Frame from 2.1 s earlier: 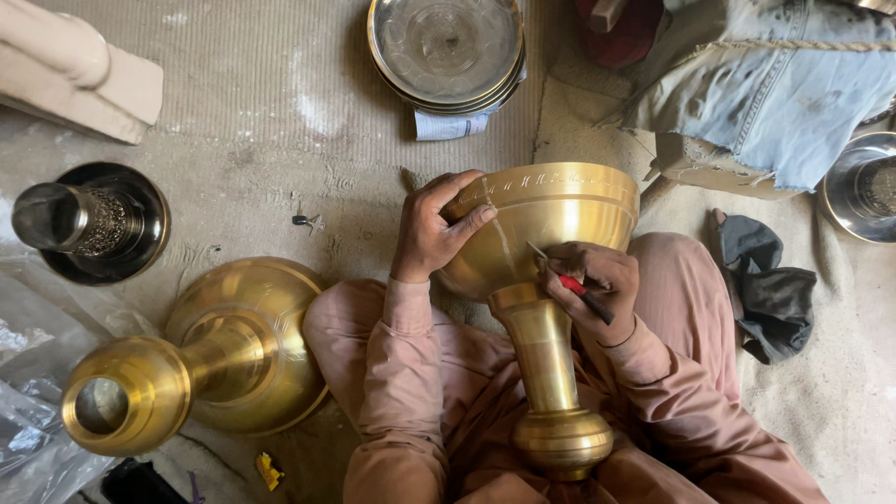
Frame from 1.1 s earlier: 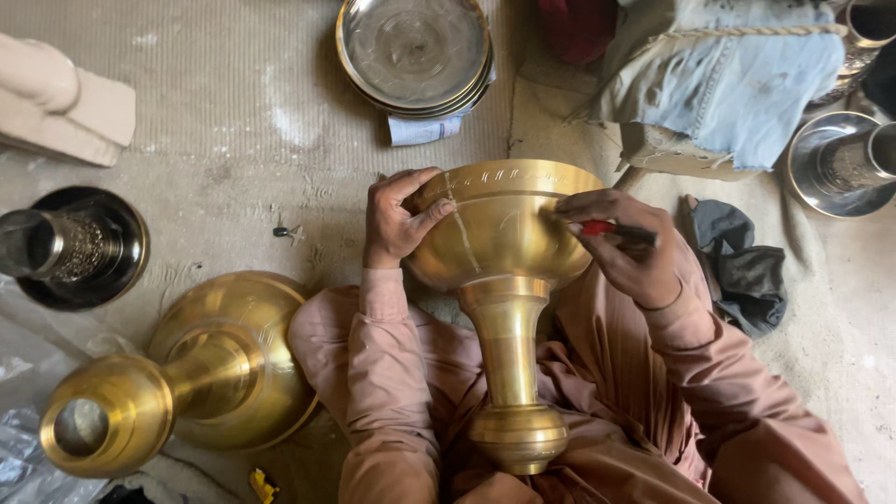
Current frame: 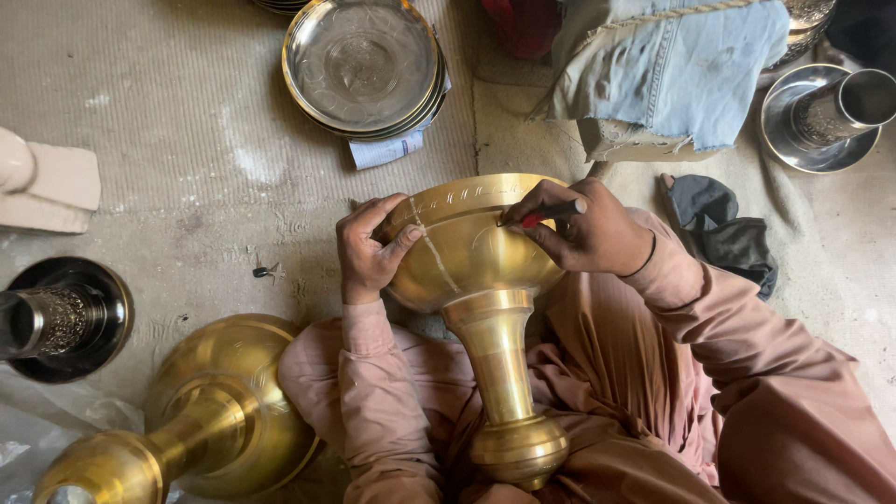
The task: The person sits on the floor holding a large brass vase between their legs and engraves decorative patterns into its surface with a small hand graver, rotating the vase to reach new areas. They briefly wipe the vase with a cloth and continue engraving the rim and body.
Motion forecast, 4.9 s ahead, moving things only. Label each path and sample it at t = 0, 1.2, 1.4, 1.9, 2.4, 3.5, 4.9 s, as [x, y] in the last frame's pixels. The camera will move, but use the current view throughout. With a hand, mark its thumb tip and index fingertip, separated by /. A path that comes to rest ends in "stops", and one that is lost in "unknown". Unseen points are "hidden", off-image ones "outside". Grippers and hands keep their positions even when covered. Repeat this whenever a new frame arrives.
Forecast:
red and black hand graver: [539, 217] [568, 237] [565, 239] [568, 242] [574, 246] [561, 330] [535, 264]
left hand: [423, 229]/[405, 195] [424, 229]/[407, 197] [424, 230]/[406, 196] [425, 230]/[406, 199] [424, 229]/[405, 198] [382, 246]/[385, 241] [428, 231]/[408, 211]
right hand: [534, 231]/[517, 220] [546, 247]/[545, 241] [547, 249]/[545, 242] [547, 249]/[549, 243] [555, 256]/[553, 246] [536, 339]/[539, 335] [509, 244]/[520, 255]

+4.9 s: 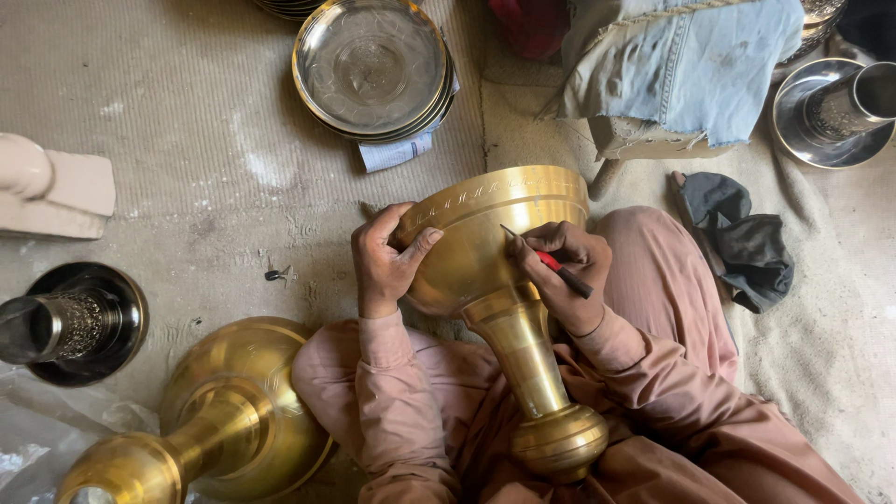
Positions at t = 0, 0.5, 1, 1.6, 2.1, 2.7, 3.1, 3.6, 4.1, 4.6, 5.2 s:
red and black hand graver: [550, 262] [548, 267] [537, 283] [532, 287] [583, 245] [556, 220] [552, 213] [558, 212] [560, 212] [572, 222] [584, 241]
right hand: [524, 241]/[535, 253] [520, 264]/[531, 264] [511, 269]/[521, 274] [512, 291]/[517, 283] [557, 247]/[555, 239] [544, 231]/[532, 216] [541, 232]/[532, 214] [544, 228]/[536, 217] [549, 229]/[539, 218] [553, 238]/[545, 222] [558, 247]/[564, 236]

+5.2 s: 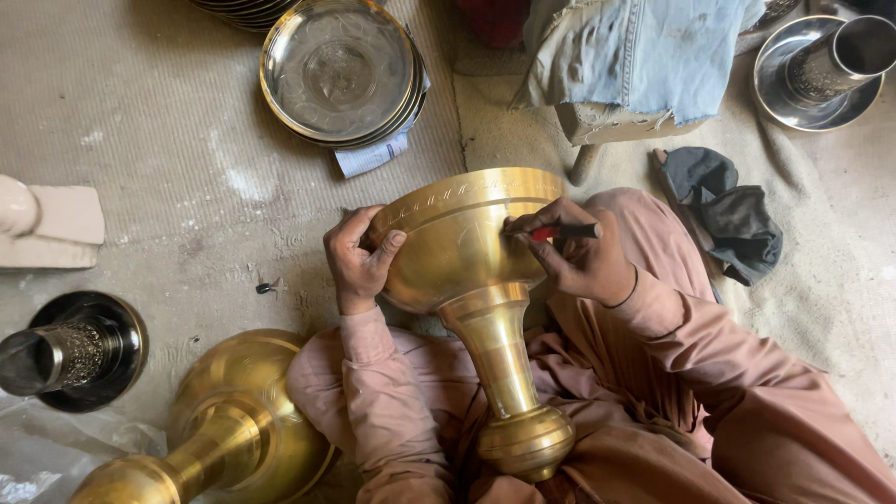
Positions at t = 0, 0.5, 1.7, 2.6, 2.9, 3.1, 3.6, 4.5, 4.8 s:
red and black hand graver: [550, 232] [562, 229] [558, 231] [573, 258] [565, 302] [529, 373] [544, 268] [512, 261] [513, 264]
left hand: [405, 232]/[387, 209] [403, 231]/[387, 207] [404, 232]/[389, 208] [404, 232]/[391, 210] [378, 245]/[372, 215] [374, 253]/[377, 246] [409, 236]/[397, 214] stops
right hand: [526, 240]/[530, 229] [534, 234]/[536, 227] [548, 246]/[537, 227] [549, 258]/[558, 253] [545, 303]/[543, 295] [511, 393]/[513, 383] [518, 259]/[524, 258] [484, 248]/[495, 251] [484, 256]/[500, 260]

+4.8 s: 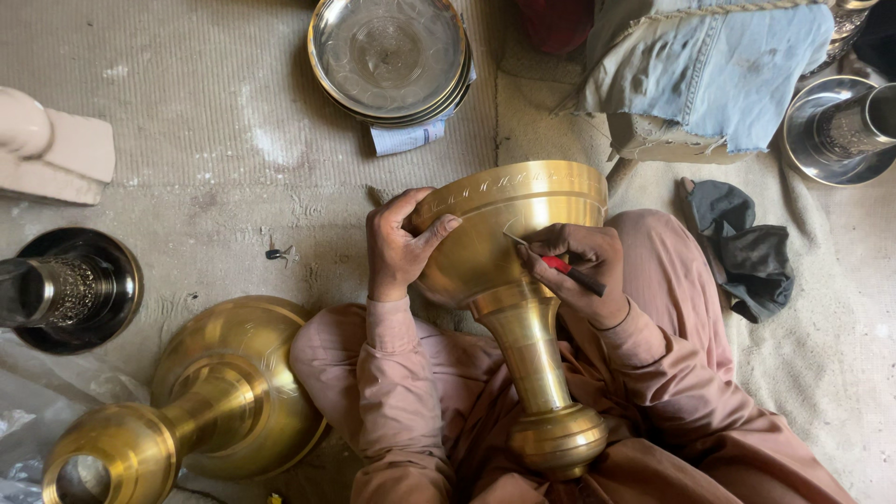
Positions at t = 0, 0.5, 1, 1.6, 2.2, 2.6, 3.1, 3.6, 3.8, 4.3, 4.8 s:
red and black hand graver: [556, 263] [547, 277] [537, 282] [598, 233] [573, 211] [568, 205] [567, 202] [578, 209] [586, 214] [598, 227] [602, 229]
right hand: [528, 251]/[543, 257] [527, 262]/[529, 258] [513, 281]/[518, 270] [571, 232]/[573, 222] [553, 223]/[546, 205] [558, 220]/[544, 203] [560, 218]/[548, 204] [567, 224]/[555, 210] [570, 233]/[560, 215] [576, 239]/[568, 224] [584, 242]/[573, 227]

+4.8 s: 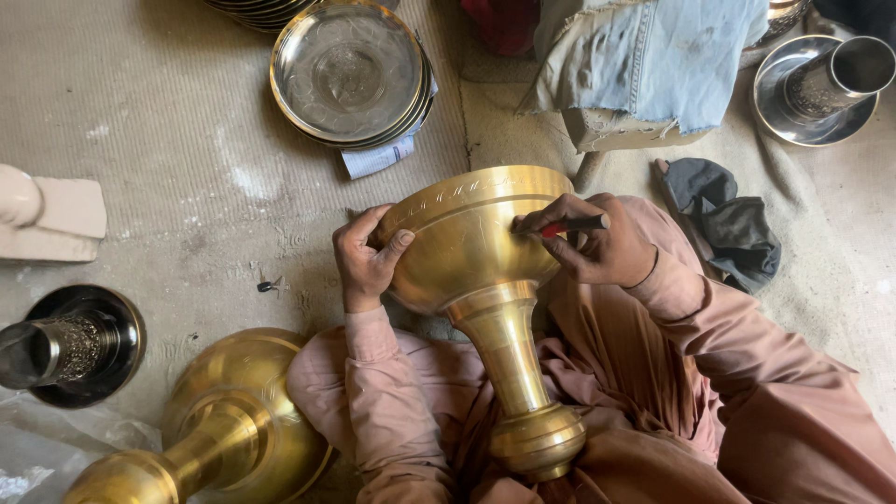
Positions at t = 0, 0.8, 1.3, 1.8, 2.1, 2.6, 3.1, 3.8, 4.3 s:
red and black hand graver: [560, 227] [578, 256] [554, 349] [523, 258] [524, 256] [515, 261] [512, 270] [508, 279] [502, 284]
left hand: [411, 234]/[401, 209] [412, 231]/[399, 205] [407, 239]/[399, 230] [416, 232]/[405, 208] stops
right hand: [545, 241]/[532, 228] [561, 263]/[558, 253] [533, 365]/[531, 356] [497, 246]/[505, 246] [498, 238]/[507, 246] [492, 251]/[498, 254] [490, 265]/[499, 265] [483, 272]/[497, 270] [481, 287]/[489, 277]

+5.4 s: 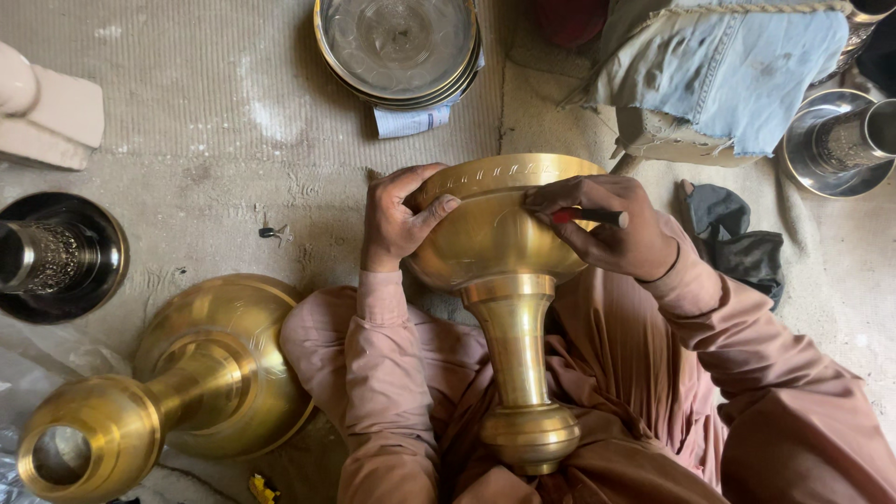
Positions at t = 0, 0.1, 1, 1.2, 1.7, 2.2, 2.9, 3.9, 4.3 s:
red and black hand graver: [574, 214] [571, 213] [579, 210] [584, 216] [598, 234] [600, 236] [608, 238] [580, 345] [583, 309]
left hand: [457, 199]/[447, 168] [459, 200]/[447, 167] [463, 202]/[451, 169] [464, 201]/[450, 169] [462, 200]/[450, 171] [462, 201]/[447, 171] [462, 199]/[449, 170] [410, 216]/[412, 208] [456, 205]/[446, 175]
right hand: [548, 222]/[546, 209] [552, 225]/[543, 208] [559, 229]/[552, 205] [564, 231]/[562, 208] [571, 241]/[576, 227] [574, 245]/[578, 231] [580, 245]/[587, 232] [554, 348]/[548, 343] [548, 304]/[554, 299]

